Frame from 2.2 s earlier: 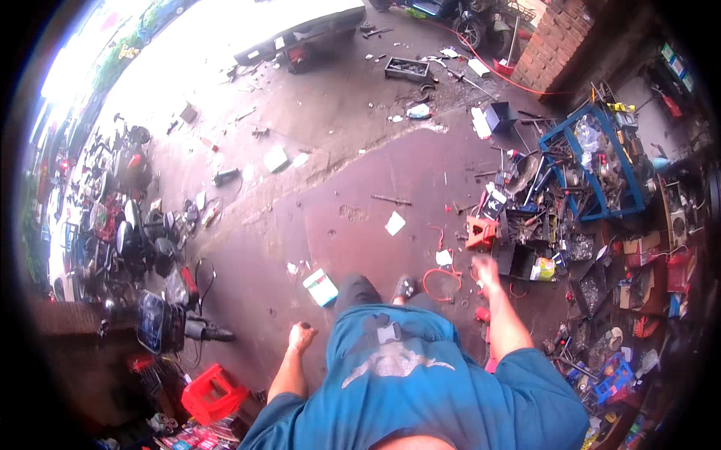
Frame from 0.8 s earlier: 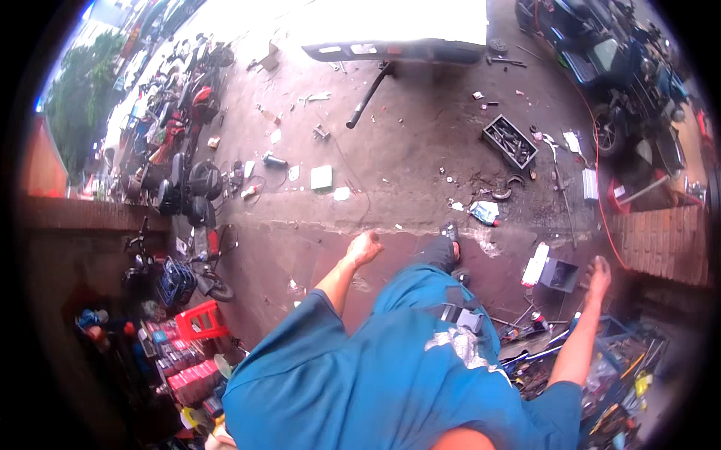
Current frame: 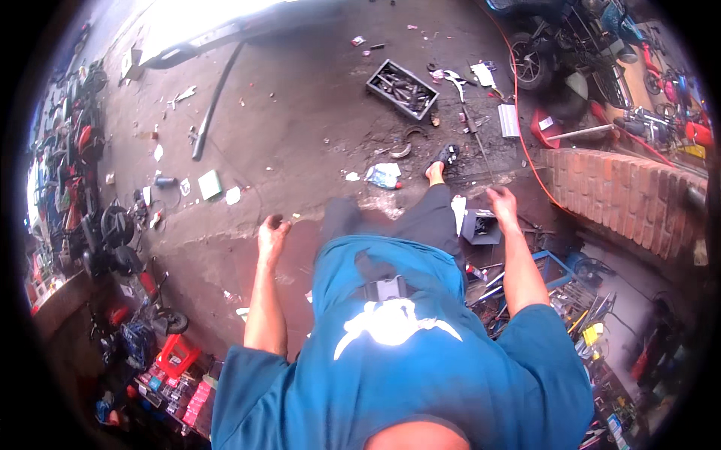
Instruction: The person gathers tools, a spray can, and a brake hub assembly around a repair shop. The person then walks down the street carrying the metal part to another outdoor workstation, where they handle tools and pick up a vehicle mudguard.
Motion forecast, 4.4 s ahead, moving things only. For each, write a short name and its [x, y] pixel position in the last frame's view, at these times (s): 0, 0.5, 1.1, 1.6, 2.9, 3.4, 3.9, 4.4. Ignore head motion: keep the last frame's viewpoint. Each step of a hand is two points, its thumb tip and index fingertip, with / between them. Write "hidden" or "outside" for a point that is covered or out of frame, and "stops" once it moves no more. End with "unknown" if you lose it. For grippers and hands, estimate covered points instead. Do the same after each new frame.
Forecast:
curved brake shoe: [402, 152] [402, 152] [402, 152] [406, 160] outside outside outside outside
curved brake shoe: [415, 130] [415, 130] [415, 130] [423, 134] outside outside outside outside
left hand: [288, 223]/[281, 216] [373, 162]/[363, 157] [393, 168]/[390, 156] [412, 164]/[409, 167] outside outside outside outside
right hand: [490, 190]/[493, 188] [458, 130]/[461, 128] [412, 145]/[416, 133] [426, 148]/[431, 147] outside outside outside outside

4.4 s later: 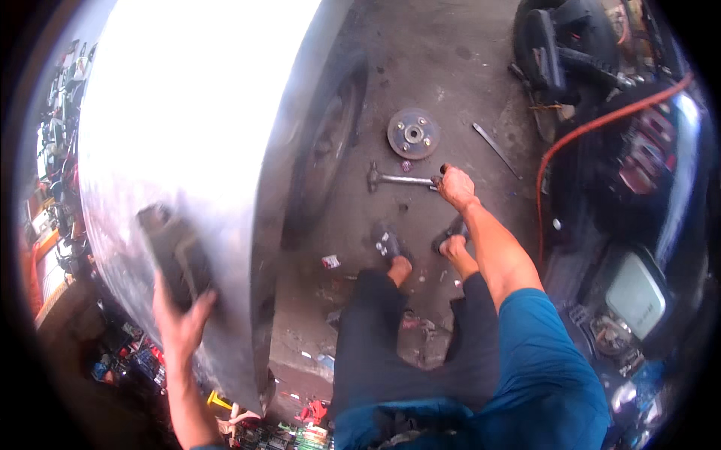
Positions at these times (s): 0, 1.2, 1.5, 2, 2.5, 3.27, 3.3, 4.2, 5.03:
round metal brake drum: [413, 134] [503, 298] [543, 327] [542, 337] [249, 419] [210, 392] [210, 392] [194, 393] [148, 376]
curved brake shoe: [169, 256] [188, 223] [211, 295] [371, 430] [368, 434] [365, 438] [362, 436] [251, 431] [133, 368]
curved brake shoe: [188, 251] [211, 208] [217, 280] [369, 429] [363, 435] [357, 440] [354, 438] [248, 431] [137, 365]
left hand: [210, 296]/[178, 258] [232, 253]/[209, 227] [262, 325]/[244, 299] [392, 429]/[382, 425] [439, 434]/[441, 430] [367, 439]/[373, 435] [367, 439]/[372, 435] [256, 431]/[261, 431] [134, 359]/[136, 357]
right hand: [437, 179]/[445, 174] [513, 291]/[525, 282] [570, 308]/[573, 299] [576, 321]/[583, 305] [233, 437]/[263, 435] [198, 392]/[215, 387] [196, 391]/[214, 387] [190, 391]/[197, 395] [155, 374]/[163, 374]

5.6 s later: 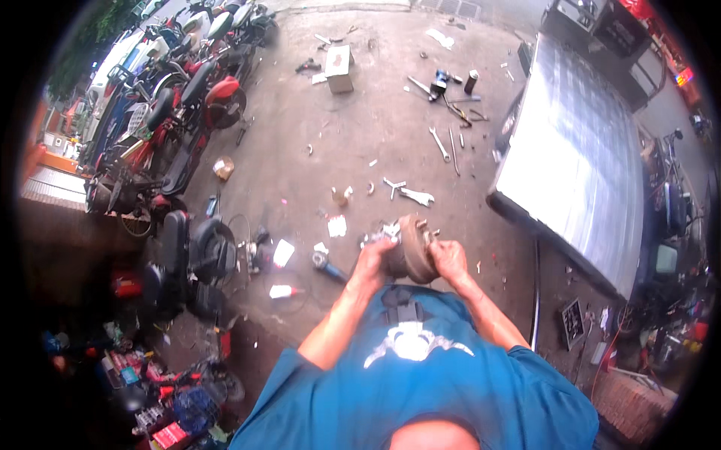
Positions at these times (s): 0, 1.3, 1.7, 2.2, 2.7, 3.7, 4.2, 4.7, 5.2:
round metal brake drum: [416, 249] [311, 127] [328, 42] [363, 16] [388, 0] outside outside outside [579, 19]
curved brake shoe: [385, 242] [300, 117] [323, 39] [355, 10] outside outside outside outside [581, 18]
curved brake shoe: [393, 240] [302, 116] [326, 40] [358, 11] outside outside outside outside [581, 19]
left hand: [395, 237]/[405, 236] [311, 119]/[308, 126] [327, 41]/[326, 43] [357, 13]/[359, 16] [390, 0]/[388, 3] outside outside outside [578, 17]/[576, 17]
right hand: [432, 247]/[433, 251] [489, 83]/[488, 88] [458, 60]/[461, 64] [475, 53]/[477, 58] [486, 44]/[485, 47] [546, 23]/[546, 25] [545, 19]/[544, 20] [589, 36]/[589, 38] [581, 49]/[579, 50]

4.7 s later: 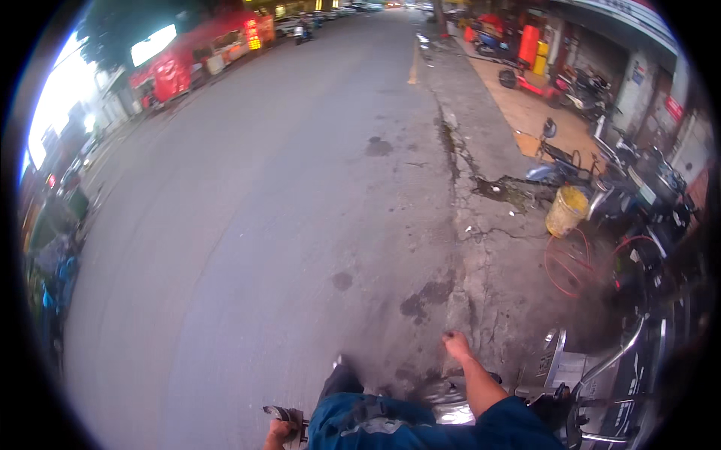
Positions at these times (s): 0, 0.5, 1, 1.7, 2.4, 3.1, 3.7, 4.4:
round metal brake drum: [296, 423] [307, 295] [349, 210] [378, 137] [402, 110] [427, 81] [433, 76] [446, 58]
curved brake shoe: [278, 415] [296, 285] [338, 203] [371, 132] [397, 107] [422, 78] [429, 74] [443, 56]
curved brake shoe: [282, 412] [299, 283] [340, 201] [374, 132] [399, 108] [423, 79] [430, 75] [444, 56]
left hand: [293, 425]/[290, 422] [305, 303]/[301, 303] [349, 210]/[345, 214] [379, 137]/[377, 141] [404, 110]/[403, 112] [428, 80]/[423, 82] [434, 76]/[432, 77] [447, 57]/[445, 59]
right hand: [445, 336]/[446, 336] [460, 353]/[460, 356] [489, 213]/[490, 218] [464, 190]/[464, 192] [486, 114]/[485, 115] [486, 99]/[486, 99] [488, 84]/[487, 84] [500, 72]/[499, 72]

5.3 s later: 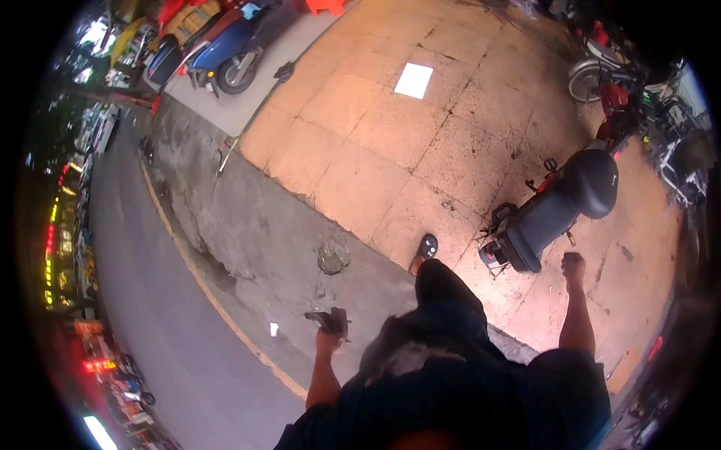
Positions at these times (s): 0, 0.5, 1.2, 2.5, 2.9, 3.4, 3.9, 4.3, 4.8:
round metal brake drum: [339, 324] [317, 232] [343, 82] outside outside outside hidden hidden hidden
curved brake shoe: [322, 319] [304, 222] [334, 72] outside outside outside hidden hidden hidden
curved brake shoe: [324, 316] [308, 219] [338, 72] outside outside outside hidden hidden hidden
left hand: [337, 339]/[335, 334] [318, 231]/[318, 234] [342, 81]/[337, 84] outside outside outside outside outside outside
right hand: [567, 255]/[566, 256] [523, 162]/[523, 165] [508, 140]/[509, 145] [515, 32]/[515, 31] [533, 11]/[532, 10] [521, 2]/outside outside outside outside

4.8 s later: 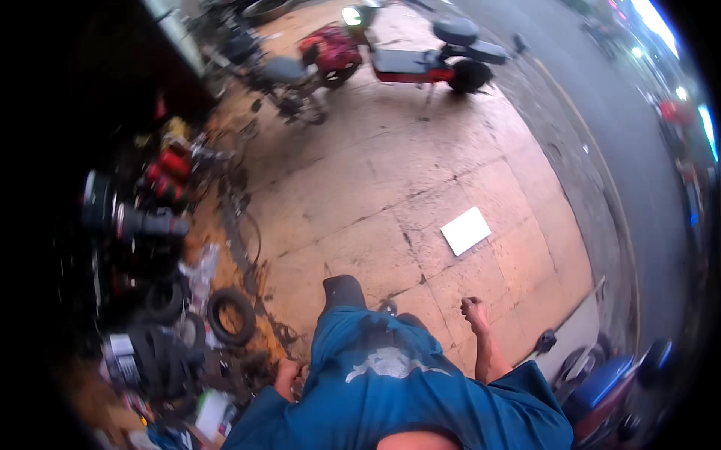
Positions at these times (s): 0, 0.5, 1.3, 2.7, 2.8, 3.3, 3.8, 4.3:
left hand: [301, 359]/[299, 364] [363, 177]/[358, 176] [435, 123]/[426, 124] [525, 61]/[519, 62] [520, 60]/[517, 62] [500, 49]/[499, 51] [488, 36]/[488, 38] [468, 15]/[466, 17]
right hand: [463, 302]/[463, 304] [492, 297]/[488, 299] [536, 222]/[534, 223] [588, 103]/[589, 107] [579, 78]/[579, 80] [555, 66]/[554, 68] [546, 74]/[547, 75] outside/[506, 1]

